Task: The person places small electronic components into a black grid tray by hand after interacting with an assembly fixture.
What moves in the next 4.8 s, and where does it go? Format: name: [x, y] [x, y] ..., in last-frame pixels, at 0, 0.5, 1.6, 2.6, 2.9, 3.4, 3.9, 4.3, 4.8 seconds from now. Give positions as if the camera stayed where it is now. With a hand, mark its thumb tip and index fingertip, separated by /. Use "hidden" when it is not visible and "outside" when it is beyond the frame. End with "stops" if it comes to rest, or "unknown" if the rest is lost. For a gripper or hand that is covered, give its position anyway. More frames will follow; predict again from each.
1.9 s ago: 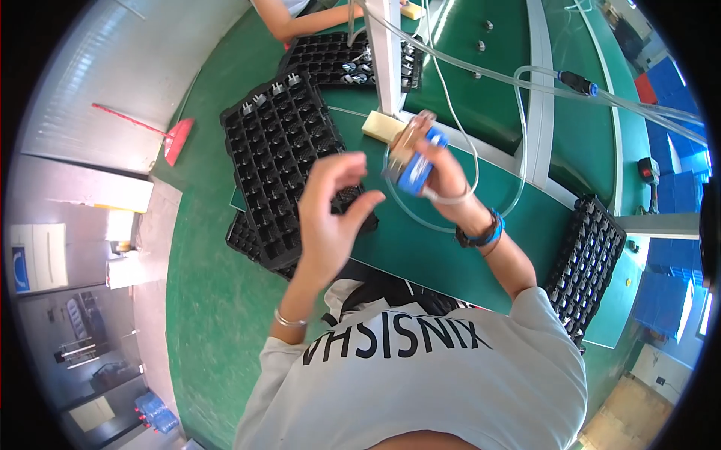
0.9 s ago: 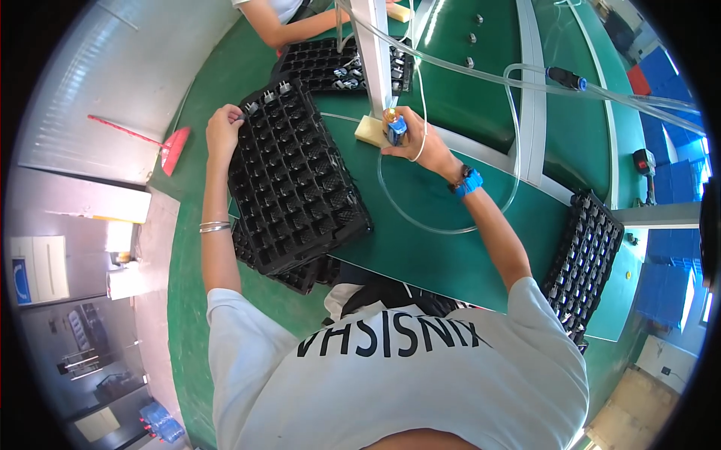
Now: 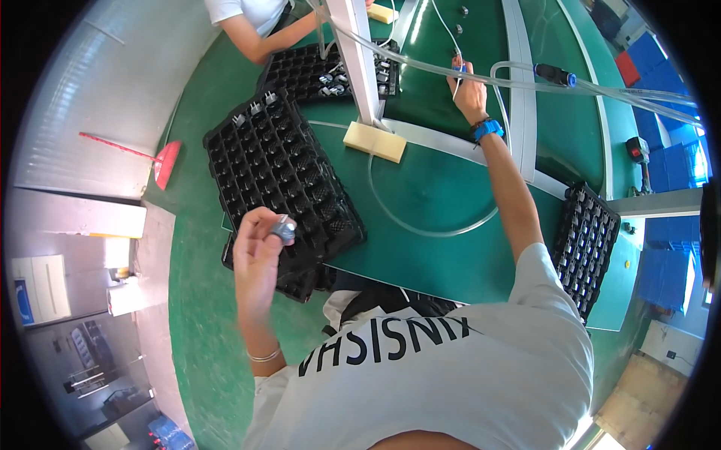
blue and amber handheld test fixture: [460, 69] [380, 188] [383, 130] [459, 72] [436, 99] [381, 188] [386, 129] stops
small black two-pin charger: [284, 229] [356, 233] hidden hidden hidden [447, 71] stops
small black two-pin charger: [239, 120] [239, 120] [240, 121] [311, 249] [345, 230] [357, 226] [374, 144] hidden hidden
left hand: [277, 233]/[275, 216] [360, 237]/[352, 216] [240, 124]/[236, 119] [305, 251]/[308, 234] [345, 236]/[333, 215] [363, 228]/[352, 211] [252, 135]/[249, 122] [256, 113]/[254, 107] [243, 102]/[245, 96]
right hand: [450, 74]/[457, 64] [382, 174]/[354, 186] [374, 141]/[378, 120] [448, 74]/[456, 70] [429, 89]/[423, 87] [380, 183]/[356, 189] [376, 131]/[379, 121] [375, 140]/[382, 123] [373, 156]/[382, 119]

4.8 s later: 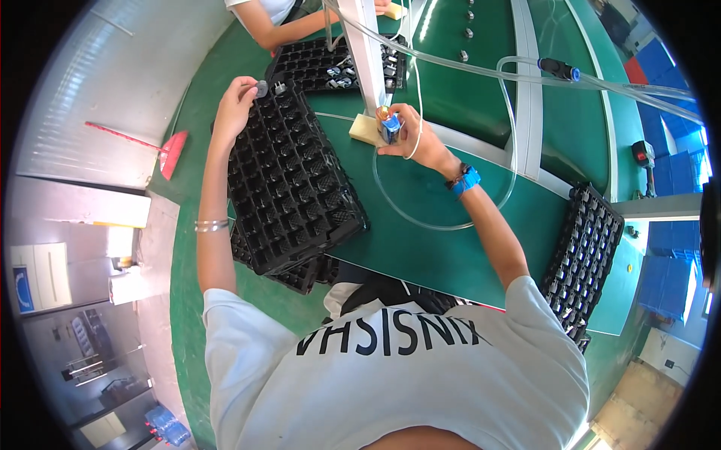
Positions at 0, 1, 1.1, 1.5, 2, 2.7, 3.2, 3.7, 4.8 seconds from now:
blue and amber handheld test fixture: [390, 123] [435, 106] [421, 122] [401, 174] [401, 177] [392, 120] [388, 122] [436, 87] [396, 181]
small black two-pin charger: [260, 89] [364, 214] [365, 212] [380, 208] [381, 209] hidden hidden hidden [456, 62]
small black two-pin charger: [279, 89] [279, 89] [279, 89] [279, 89] [279, 89] [279, 89] [278, 86] [265, 108] [371, 215]
left hand: [254, 90]/[256, 84] [366, 228]/[355, 205] [368, 224]/[357, 202] [382, 217]/[374, 196] [387, 219]/[376, 199] [269, 93]/[267, 85] [282, 93]/[279, 87] [247, 112]/[255, 101] [378, 225]/[365, 204]
right hand: [381, 148]/[391, 112] [439, 92]/[430, 93] [429, 104]/[412, 108] [401, 162]/[376, 168] [400, 174]/[376, 178] [382, 131]/[389, 114] [382, 149]/[391, 113] [426, 89]/[432, 76] [397, 169]/[369, 177]

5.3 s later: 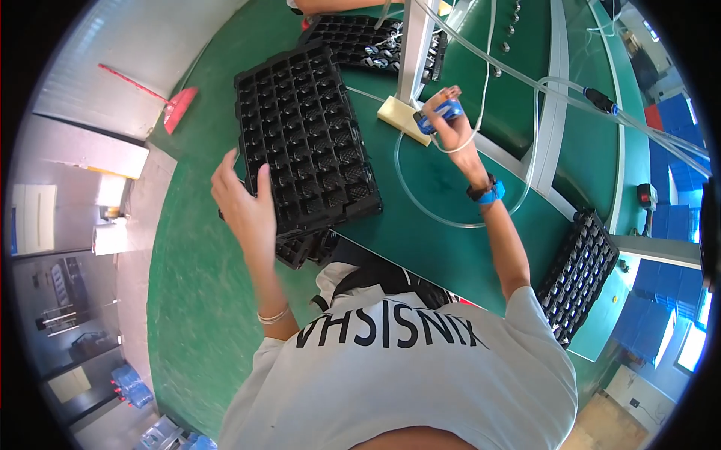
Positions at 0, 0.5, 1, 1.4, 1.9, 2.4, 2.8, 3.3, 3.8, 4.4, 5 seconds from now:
blue and amber handheld test fixture: [442, 111] [424, 112] [432, 109] [434, 112] [424, 112] [420, 110] [444, 98] [507, 73] [421, 165] [445, 115] [420, 111]
black grid tray: [305, 139] [277, 152] [209, 251] [256, 216] [245, 207] stops
small black two-pin charger: [424, 123] hidden hidden hidden [413, 122] [415, 121] [436, 109] [467, 92] [502, 75] hidden hidden
small black two-pin charger: hidden hidden [333, 197] [333, 197] [333, 197] [330, 196] [323, 195] [328, 191] [396, 195] [429, 127] [414, 121]
left hand: [262, 166]/[237, 154] [238, 200]/[230, 193] [222, 288]/[218, 289] [270, 246]/[260, 249] [240, 236]/[225, 237] [332, 202]/[330, 192] [310, 198]/[314, 189] [319, 192]/[323, 177] [394, 205]/[389, 182] [310, 206]/[308, 193] [295, 206]/[295, 195]
right hand: [432, 110]/[430, 103] [411, 119]/[423, 103] [415, 116]/[428, 100] [413, 123]/[427, 102] [414, 140]/[426, 104] [410, 137]/[424, 104] [434, 99]/[437, 88] [496, 74]/[506, 71] [423, 154]/[396, 157] [436, 113]/[430, 113] [405, 128]/[421, 102]

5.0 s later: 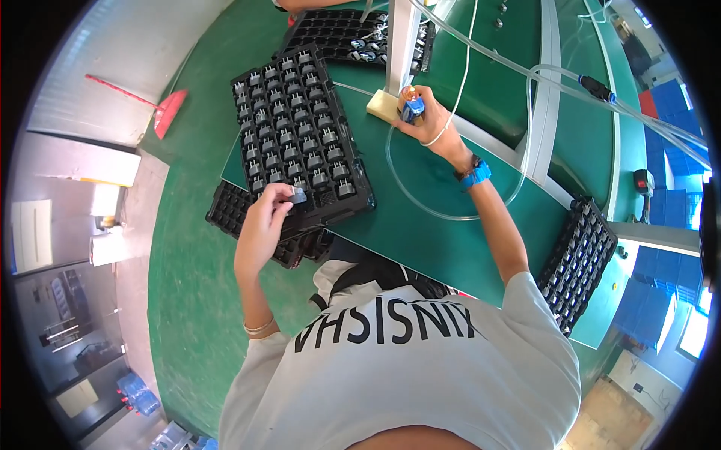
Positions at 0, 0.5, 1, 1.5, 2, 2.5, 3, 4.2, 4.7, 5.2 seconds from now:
blue and amber handheld test fixture: [412, 103] [453, 83] [498, 70] [396, 164] [434, 105] [407, 102] [406, 103] [399, 152] [430, 127] [416, 102]
small black two-pin charger: [407, 115] [437, 94] [466, 77] [493, 62] [493, 62] [493, 62] [493, 62] hidden hidden hidden
small black two-pin charger: [297, 195] [273, 192] [331, 194] [371, 198] [416, 119] hidden hidden [486, 61] stops
small black two-pin charger: [286, 211] [286, 211] [286, 211] [286, 211] [284, 211] [282, 210] [274, 211] [360, 183] [404, 143] hidden
left hand: [288, 206]/[287, 196] [262, 193]/[267, 184] [323, 201]/[317, 182] [367, 205]/[362, 186] [295, 201]/[290, 190] [280, 218]/[280, 208] [264, 218]/[269, 207] [363, 197]/[357, 172] [342, 192]/[319, 166] [265, 221]/[263, 212]
right hand: [397, 122]/[413, 94] [439, 84]/[449, 79] [488, 66]/[501, 61] [395, 156]/[374, 153] [426, 105]/[421, 104] [395, 117]/[406, 94] [389, 121]/[405, 91] [404, 132]/[375, 139] [430, 119]/[413, 108] [406, 110]/[414, 98]

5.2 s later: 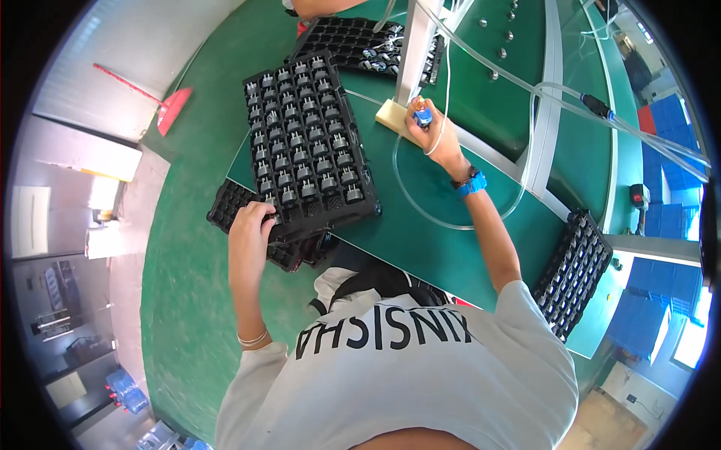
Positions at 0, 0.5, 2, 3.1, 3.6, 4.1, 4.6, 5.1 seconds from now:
blue and amber handheld test fixture: [422, 114] [421, 113] [450, 119] [415, 173] [424, 115] [418, 115] [495, 87] [444, 132]
small black two-pin charger: [270, 217] [270, 215] [300, 200] [397, 199] hidden hidden hidden hidden
small black two-pin charger: [354, 193] [354, 193] [354, 193] hidden [355, 195] [349, 193] [341, 195] [384, 193]
left hand: [270, 222]/[269, 212] [270, 217]/[268, 210] [292, 206]/[286, 192] [408, 215]/[370, 157] [351, 203]/[348, 190] [337, 193]/[339, 187] [326, 195]/[333, 182] [380, 204]/[374, 181]
right hand: [413, 121]/[421, 110] [405, 124]/[419, 105] [447, 115]/[437, 106] [424, 156]/[395, 157] [412, 122]/[420, 107] [402, 131]/[419, 105] [483, 82]/[492, 81] [453, 117]/[435, 110]

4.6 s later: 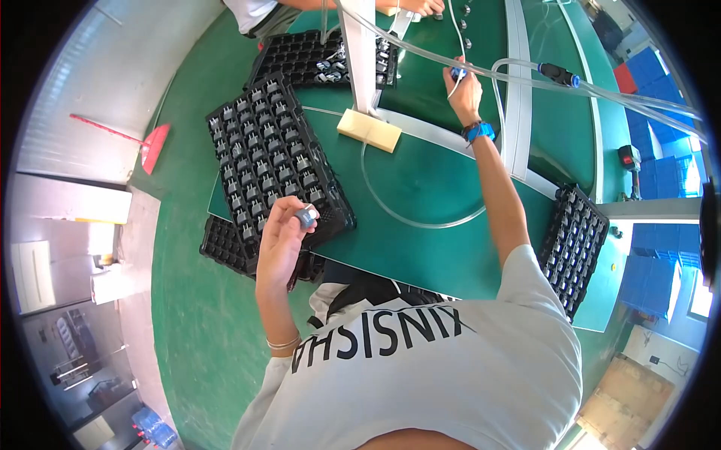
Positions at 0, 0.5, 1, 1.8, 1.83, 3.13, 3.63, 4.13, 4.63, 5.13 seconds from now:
blue and amber handheld test fixture: [457, 72] [403, 133] [382, 189] [380, 116] [380, 116] [438, 77] [372, 182] [386, 117] [382, 119] [378, 117]
small black two-pin charger: [306, 217] [343, 211] [360, 222] hidden hidden hidden hidden [447, 58] [447, 58] hidden
small black two-pin charger: [315, 195] hidden hidden [314, 193] [314, 194] [329, 205] [352, 214] hidden hidden hidden
left hand: [295, 219]/[300, 204] [346, 219]/[335, 199] [368, 228]/[352, 201] [316, 198]/[312, 189] [315, 197]/[311, 188] [322, 209]/[315, 191] [357, 222]/[342, 201] [280, 208]/[272, 197] [215, 127]/[213, 119] [214, 129]/[214, 118]
right hand: [444, 70]/[454, 67] [408, 116]/[391, 112] [382, 177]/[357, 176] [368, 130]/[377, 111] [367, 131]/[377, 111] [428, 71]/[426, 67] [368, 175]/[345, 175] [373, 123]/[381, 110] [368, 137]/[382, 106] [361, 141]/[376, 108]

